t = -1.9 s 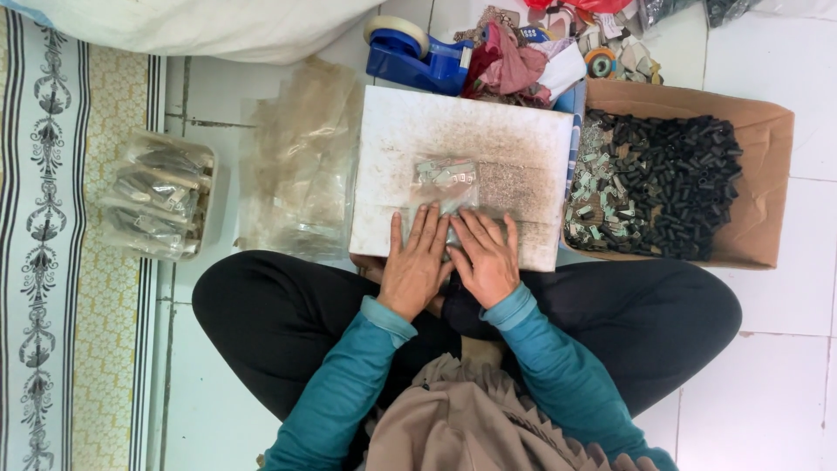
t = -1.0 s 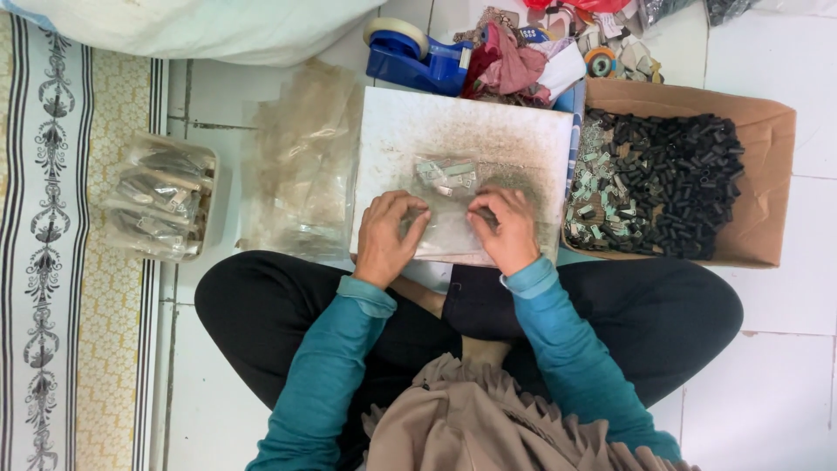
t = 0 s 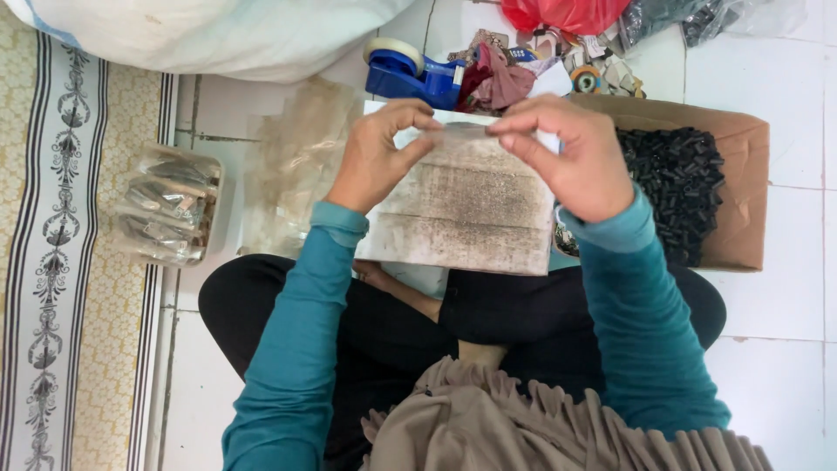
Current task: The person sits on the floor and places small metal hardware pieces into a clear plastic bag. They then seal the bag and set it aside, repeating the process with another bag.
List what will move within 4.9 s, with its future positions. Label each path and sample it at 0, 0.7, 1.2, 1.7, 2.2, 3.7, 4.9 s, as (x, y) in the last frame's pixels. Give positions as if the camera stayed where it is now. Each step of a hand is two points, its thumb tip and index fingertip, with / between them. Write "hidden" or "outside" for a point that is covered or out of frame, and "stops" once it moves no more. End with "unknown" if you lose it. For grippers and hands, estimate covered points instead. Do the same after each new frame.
clear plastic bag with metal pieces: (463, 131) (444, 217) (445, 201) (438, 191) (437, 180) (442, 178) (441, 174)
left hand: (435, 141)/(439, 133) (441, 199)/(456, 189) (444, 214)/(451, 202) (418, 223)/(412, 193) (453, 233)/(450, 196) (429, 197)/(425, 200) (445, 208)/(448, 187)
right hand: (503, 141)/(495, 131) (464, 278)/(459, 274) (474, 249)/(467, 244) (461, 184)/(459, 179) (455, 182)/(460, 166) (460, 190)/(465, 188) (462, 176)/(479, 174)

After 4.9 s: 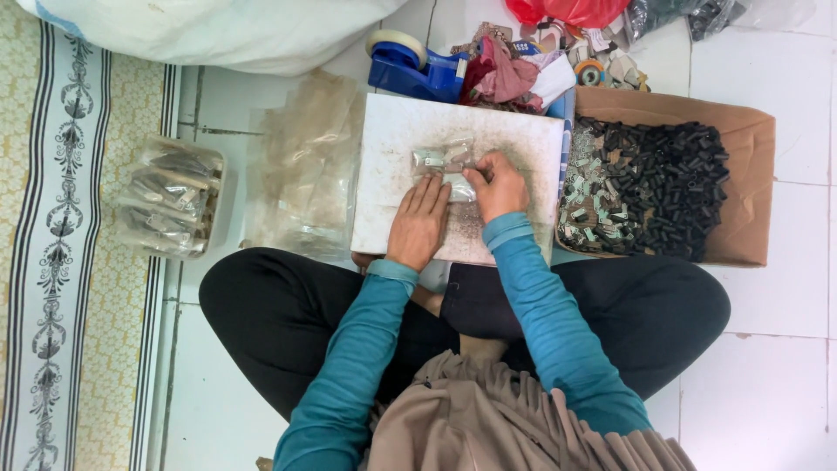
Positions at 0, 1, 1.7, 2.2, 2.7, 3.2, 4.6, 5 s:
left hand: (447, 204)/(450, 183) (440, 202)/(436, 195) (427, 198)/(417, 197) (425, 191)/(408, 196) (429, 196)/(432, 192) (426, 193)/(426, 191) (442, 197)/(431, 194) (441, 193)/(426, 191)
right hand: (465, 172)/(481, 170) (461, 201)/(464, 194) (474, 189)/(475, 188) (475, 187)/(483, 183) (482, 186)/(473, 183) (478, 184)/(481, 180) (479, 183)/(485, 180) (480, 176)/(494, 173)

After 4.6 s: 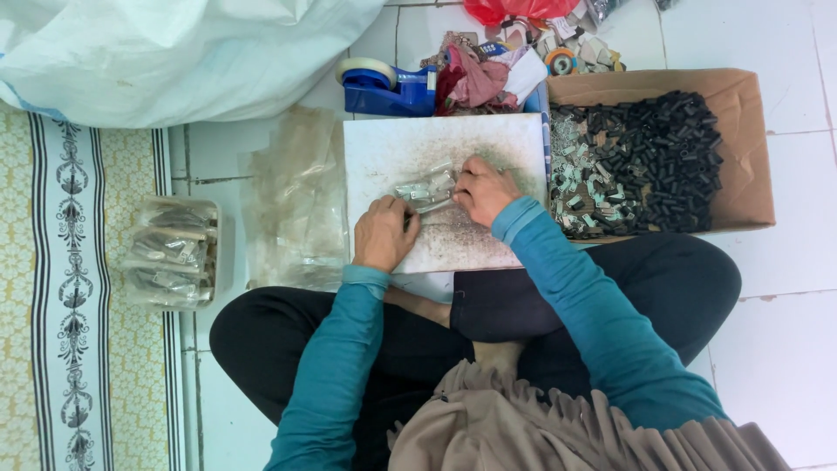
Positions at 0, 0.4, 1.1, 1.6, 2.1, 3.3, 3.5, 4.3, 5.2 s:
clear plastic bag with metal pieces: (426, 190) (430, 191) (430, 190) (418, 193) (411, 189) (407, 184) (410, 182) (423, 198) (422, 203)
left hand: (417, 216)/(406, 215) (415, 212)/(400, 213) (428, 222)/(439, 200) (414, 234)/(426, 208) (406, 231)/(420, 203) (403, 224)/(415, 198) (405, 223)/(417, 197) (423, 236)/(429, 210) (432, 240)/(437, 227)
right hand: (454, 195)/(460, 191) (455, 188)/(470, 182) (455, 187)/(470, 173) (425, 83)/(419, 72) (402, 85)/(402, 78) (436, 88)/(439, 91) (440, 73)/(439, 73) (448, 184)/(438, 196) (439, 194)/(457, 184)

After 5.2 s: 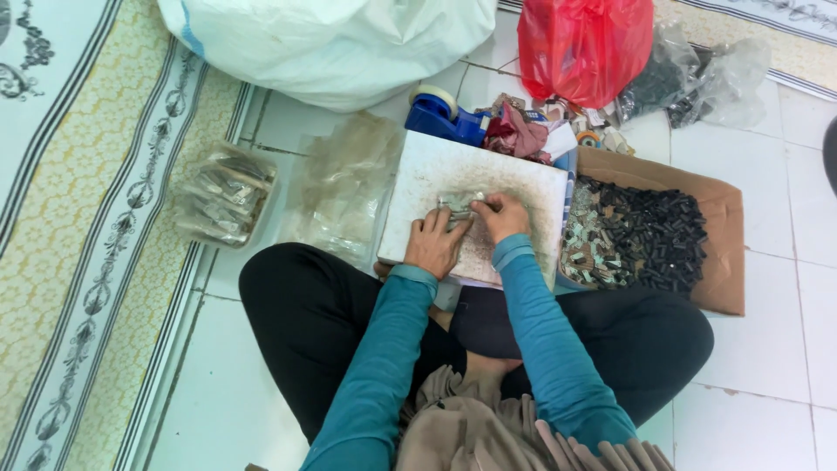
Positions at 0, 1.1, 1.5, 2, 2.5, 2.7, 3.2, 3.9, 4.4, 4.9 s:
clear plastic bag with metal pieces: (459, 204) (272, 158) (230, 187) (227, 184) hidden hidden hidden hidden hidden hidden
pink cloth rag: (518, 133) (518, 133) (518, 133) (518, 133) (518, 133) (518, 133) (517, 118) (554, 118) (504, 212) (446, 217)
left hand: (462, 234)/(470, 223) (282, 161)/(238, 157) (246, 201)/(209, 184) (257, 191)/(228, 164) (491, 213)/(496, 194) (483, 209)/(483, 188) (469, 196)/(470, 174) (470, 190)/(459, 169) (491, 208)/(500, 204) (430, 172)/(438, 152)
right hand: (473, 203)/(488, 201) (470, 244)/(464, 240) (471, 242)/(461, 238) (468, 241)/(458, 237) (523, 195)/(520, 186) (533, 161)/(537, 153) (513, 117)/(517, 133) (653, 90)/(582, 109) (540, 171)/(531, 165) (464, 230)/(456, 212)

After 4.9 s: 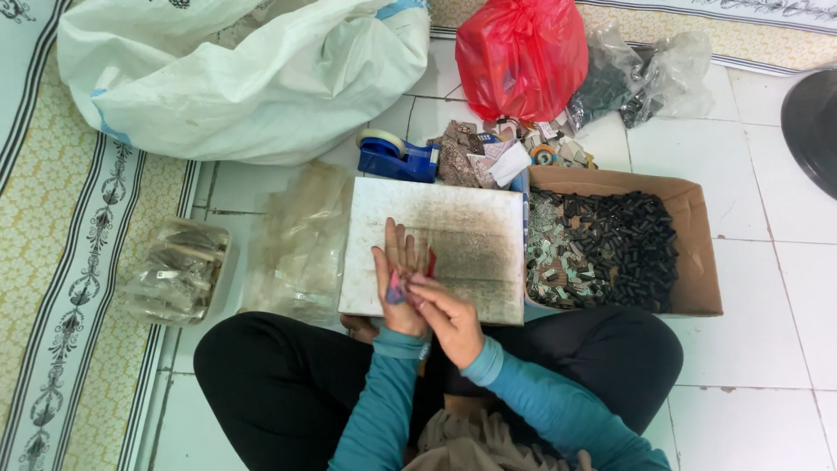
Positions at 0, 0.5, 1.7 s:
pink cloth rag: (403, 284) (464, 252) (553, 251)
left hand: (371, 249)/(382, 220) (448, 265)/(446, 240) (561, 271)/(572, 262)
right hand: (420, 299)/(409, 282) (470, 246)/(459, 220) (594, 252)/(575, 215)

